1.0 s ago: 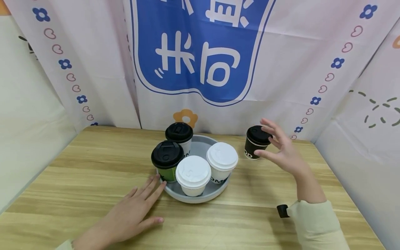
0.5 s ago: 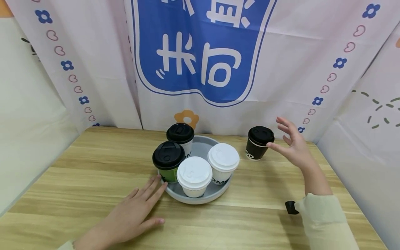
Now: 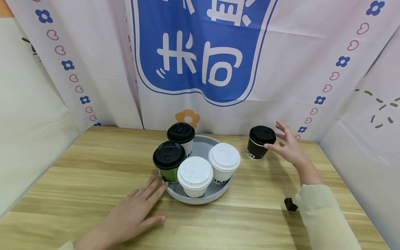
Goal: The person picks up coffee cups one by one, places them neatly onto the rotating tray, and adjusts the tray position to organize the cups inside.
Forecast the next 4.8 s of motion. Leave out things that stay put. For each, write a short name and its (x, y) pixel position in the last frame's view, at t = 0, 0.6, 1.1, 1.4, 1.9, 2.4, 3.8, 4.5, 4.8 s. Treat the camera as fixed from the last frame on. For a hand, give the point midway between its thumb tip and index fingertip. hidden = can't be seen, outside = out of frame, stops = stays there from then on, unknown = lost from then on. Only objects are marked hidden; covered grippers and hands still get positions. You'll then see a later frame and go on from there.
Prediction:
black paper coffee cup with black lid: (260, 142) (260, 142) (260, 142) (263, 142) (268, 141) (271, 143) (272, 148) stops
left hand: (163, 198) (163, 191) (164, 190) (164, 190) (162, 188) (162, 180) (158, 171) (157, 168) (159, 174)
right hand: (266, 131) (259, 134) (257, 135) (260, 134) (265, 134) (267, 136) (268, 141) (270, 142) (270, 143)

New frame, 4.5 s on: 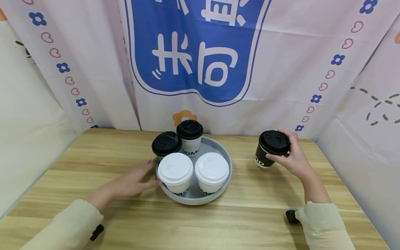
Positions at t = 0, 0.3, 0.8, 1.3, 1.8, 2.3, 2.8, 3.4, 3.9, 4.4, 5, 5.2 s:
black paper coffee cup with black lid: (271, 148) (271, 149) (272, 149) (271, 149) (272, 150) (272, 150) (270, 149) (267, 143) (258, 141) (249, 142) (235, 144) (230, 145)
left hand: (154, 169) (156, 175) (164, 185) (165, 182) (166, 179) (163, 175) stops
right hand: (267, 142) (267, 143) (267, 142) (267, 143) (268, 144) (268, 143) (267, 142) (263, 137) (254, 135) (244, 137) (231, 139) (225, 140)

